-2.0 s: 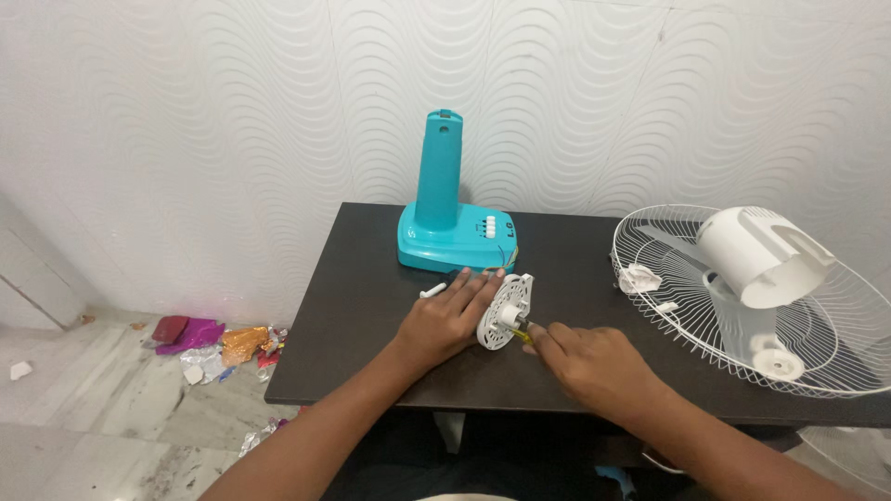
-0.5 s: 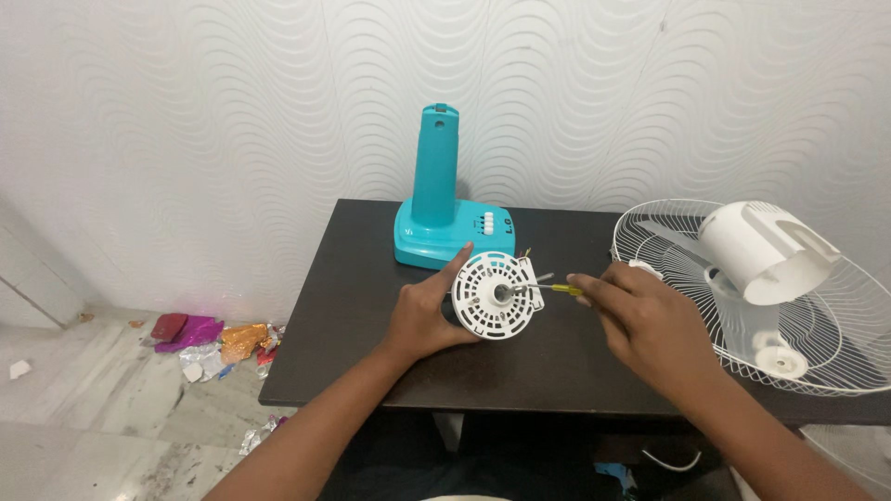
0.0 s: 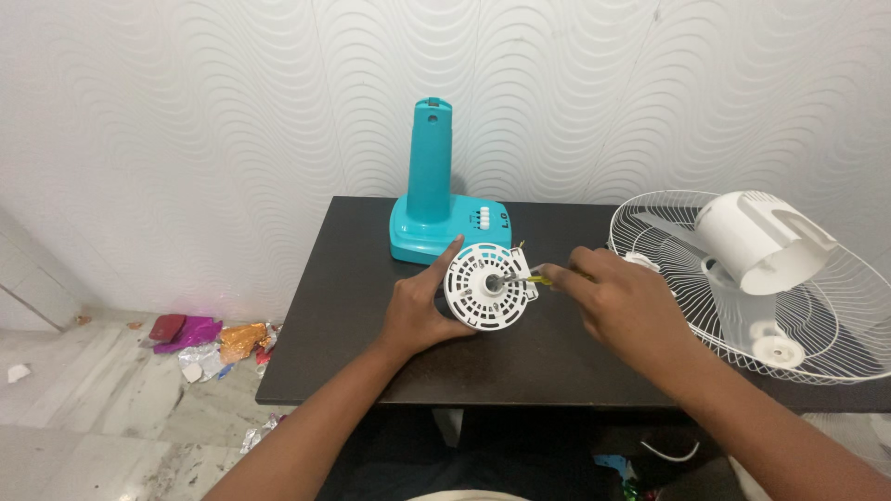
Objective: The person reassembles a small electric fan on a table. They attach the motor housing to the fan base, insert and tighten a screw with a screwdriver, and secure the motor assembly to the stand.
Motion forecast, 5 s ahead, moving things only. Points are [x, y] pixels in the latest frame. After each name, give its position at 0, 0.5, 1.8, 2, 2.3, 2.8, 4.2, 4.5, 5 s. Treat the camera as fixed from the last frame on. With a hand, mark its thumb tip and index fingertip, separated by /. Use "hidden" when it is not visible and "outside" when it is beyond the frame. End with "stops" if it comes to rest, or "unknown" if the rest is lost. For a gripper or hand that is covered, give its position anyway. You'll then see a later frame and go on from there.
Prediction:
yellow-handled screwdriver: [535, 278] [528, 273] [541, 303] [537, 306] [533, 307] [528, 306] [506, 300] [505, 303] [611, 288]
right hand: [575, 292]/[545, 271] [570, 287]/[541, 263] [550, 317]/[542, 295] [544, 317]/[536, 301] [542, 315]/[535, 302] [530, 310]/[534, 307] [523, 309]/[520, 295] [517, 306]/[533, 311] [626, 295]/[617, 282]

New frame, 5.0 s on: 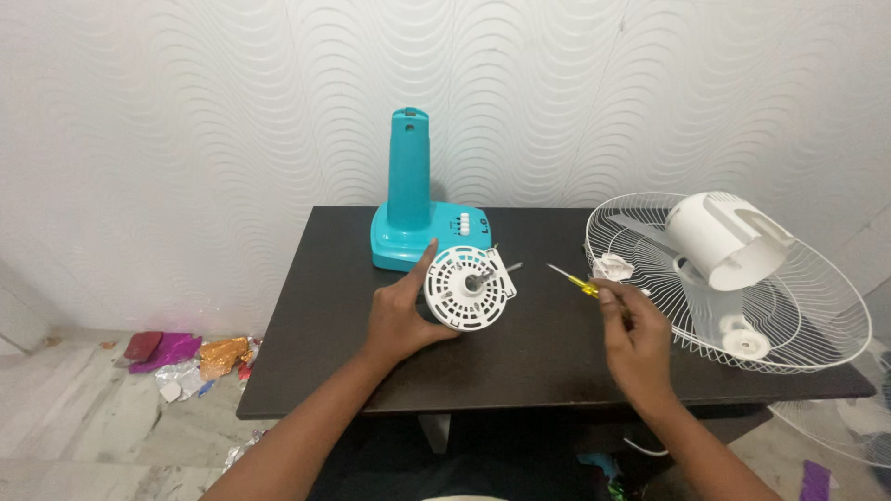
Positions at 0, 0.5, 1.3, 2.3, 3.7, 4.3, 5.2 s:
fan motor with white vented front plate: [465, 288] [448, 272] [507, 268] stops
yellow-handled screwdriver: [586, 287] [592, 316] [588, 325] stops
white cylindrical motor housing: [727, 241] [727, 241] [719, 229] [547, 231] [397, 286] [393, 298] [399, 300]
left hand: [468, 329]/[434, 239] [452, 308]/[427, 250] [506, 289]/[491, 250] [478, 225]/[473, 221] [385, 329]/[353, 257] [384, 345]/[349, 259] [397, 343]/[362, 264]
right hand: [602, 294]/[593, 282] [588, 324]/[597, 306] [717, 235]/[740, 225] [579, 259]/[581, 235] [695, 260]/[703, 243] [674, 255]/[685, 234] [518, 264]/[521, 245]

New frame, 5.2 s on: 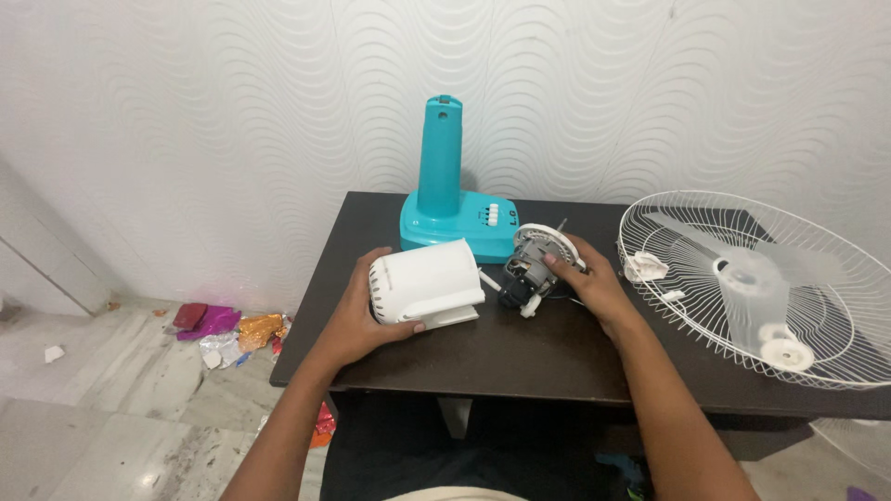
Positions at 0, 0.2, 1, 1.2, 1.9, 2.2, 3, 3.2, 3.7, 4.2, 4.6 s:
fan motor with white vented front plate: [539, 264] [538, 268] [538, 273] [534, 277] [520, 252] [511, 255] [467, 283] [469, 262] [485, 236] [472, 253] [466, 252]
white cylindrical motor housing: [425, 285] [428, 283] [414, 275] [411, 272] [415, 276] [418, 281] [434, 304] [460, 299] [486, 282] [473, 292] [470, 288]
left hand: [421, 329]/[391, 250] [424, 333]/[392, 250] [412, 324]/[373, 247] [410, 320]/[367, 248] [415, 333]/[375, 257] [419, 341]/[377, 261] [451, 351]/[419, 259] [474, 344]/[457, 263] [492, 319]/[473, 250] [492, 322]/[462, 236] [496, 321]/[459, 233]
right hand: [547, 259]/[551, 240] [550, 259]/[556, 251] [538, 266]/[531, 237] [536, 278]/[535, 242] [514, 280]/[550, 218] [507, 276]/[540, 210] [456, 318]/[449, 257] [469, 298]/[449, 241] [478, 259]/[461, 216] [460, 288]/[448, 240] [456, 287]/[447, 243]

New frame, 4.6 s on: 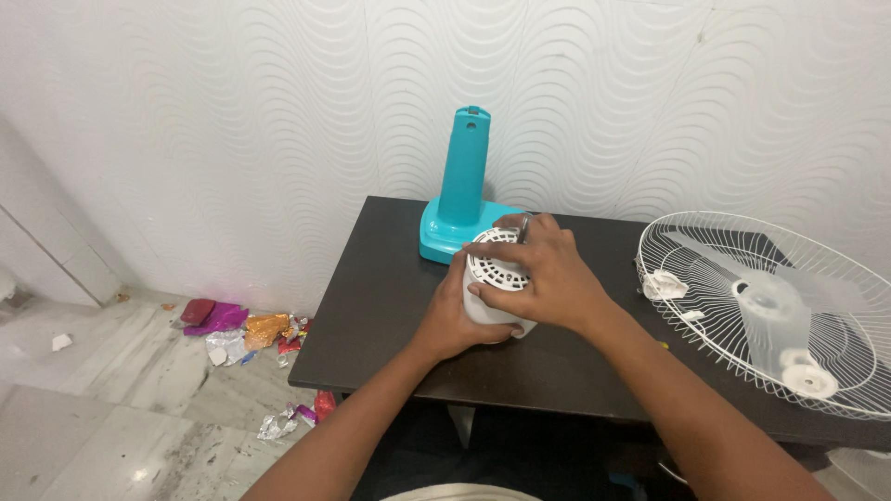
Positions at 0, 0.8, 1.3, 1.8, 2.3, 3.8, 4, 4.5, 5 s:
fan motor with white vented front plate: [497, 264] [529, 272] [581, 339] [552, 323] [518, 263] [532, 253] [530, 253] stops
white cylindrical motor housing: [493, 299] [499, 295] [524, 324] [514, 317] [524, 318] [523, 293] stops
left hand: [518, 333]/[483, 243] [511, 340]/[490, 242] [511, 367]/[507, 278] [519, 368]/[505, 282] [517, 354]/[505, 270] [532, 310]/[495, 220] [524, 307]/[497, 218] [520, 310]/[493, 218] [510, 310]/[484, 214]
right hand: [481, 297]/[474, 253] [505, 302]/[498, 245] [543, 368]/[560, 315] [515, 345]/[525, 288] [491, 282]/[487, 232] [536, 299]/[511, 257] [534, 299]/[510, 259] stops

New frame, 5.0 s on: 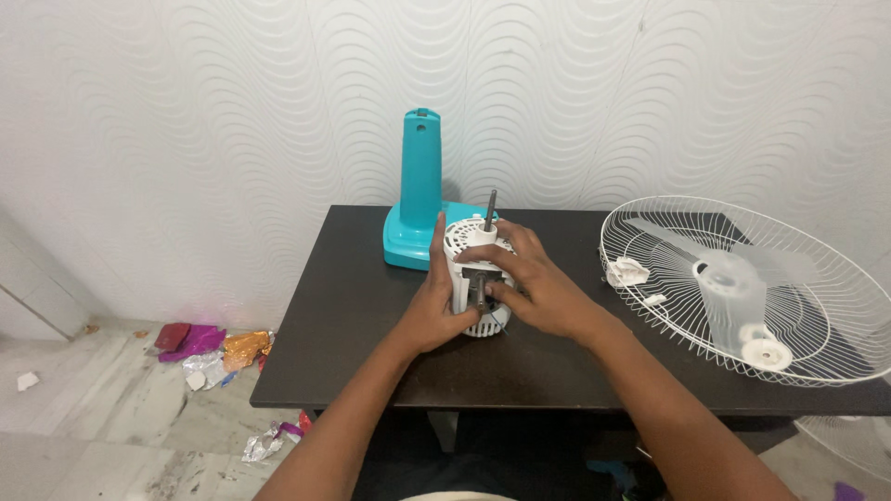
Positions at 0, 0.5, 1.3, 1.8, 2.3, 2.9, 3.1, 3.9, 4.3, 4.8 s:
fan motor with white vented front plate: [480, 248] [479, 255] [466, 249] [472, 247] [472, 248] [472, 253] [472, 250] [474, 257] [488, 259] [506, 321]
white cylindrical motor housing: [479, 291] [478, 295] [469, 297] [470, 296] [469, 294] [470, 297] [469, 295] [471, 295] [478, 297] [498, 282]
left hand: [471, 311]/[437, 218] [481, 299]/[462, 226] [474, 295]/[438, 225] [462, 278]/[447, 223] [473, 297]/[434, 220] [480, 307]/[431, 234] [478, 305]/[446, 246] [473, 330]/[447, 235] [444, 271]/[446, 246] [489, 319]/[491, 252]
right hand: [488, 293]/[463, 260] [496, 295]/[468, 269] [473, 285]/[475, 263] [488, 273]/[486, 259] [475, 293]/[478, 270] [480, 290]/[477, 273] [476, 295]/[479, 271] [502, 287]/[491, 274] [516, 275]/[509, 273] [526, 313]/[509, 265]

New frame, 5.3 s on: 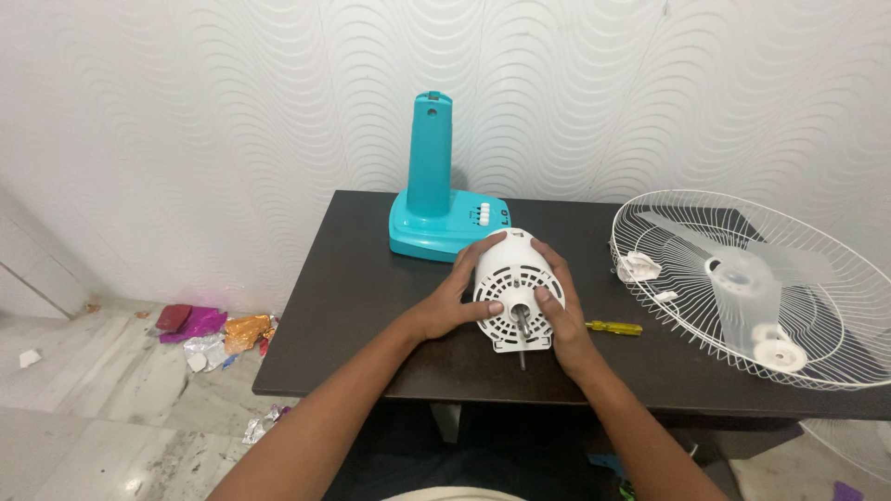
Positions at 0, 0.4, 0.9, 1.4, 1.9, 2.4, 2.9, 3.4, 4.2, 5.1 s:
fan motor with white vented front plate: [519, 305] [514, 298] [518, 290] [512, 291] [501, 275] [503, 279] [506, 266] [511, 265] [536, 304] [527, 314]
white cylindrical motor housing: [514, 264] [509, 260] [512, 255] [508, 255] [500, 267] [502, 272] [503, 271] [508, 271] [505, 272] [481, 289]
left hand: [503, 312]/[502, 236] [494, 295]/[497, 240] [505, 333]/[495, 235] [494, 326]/[496, 236] [481, 296]/[484, 233] [482, 295]/[486, 236] [490, 294]/[476, 232] [497, 317]/[480, 230] [480, 274]/[450, 216] [446, 258]/[470, 253]
right hand: [538, 292]/[533, 248] [528, 293]/[530, 251] [536, 280]/[534, 246] [508, 327]/[530, 246] [509, 332]/[532, 245] [504, 333]/[527, 247] [516, 320]/[533, 251] [527, 315]/[538, 251] [531, 326]/[535, 254] [546, 271]/[522, 267]

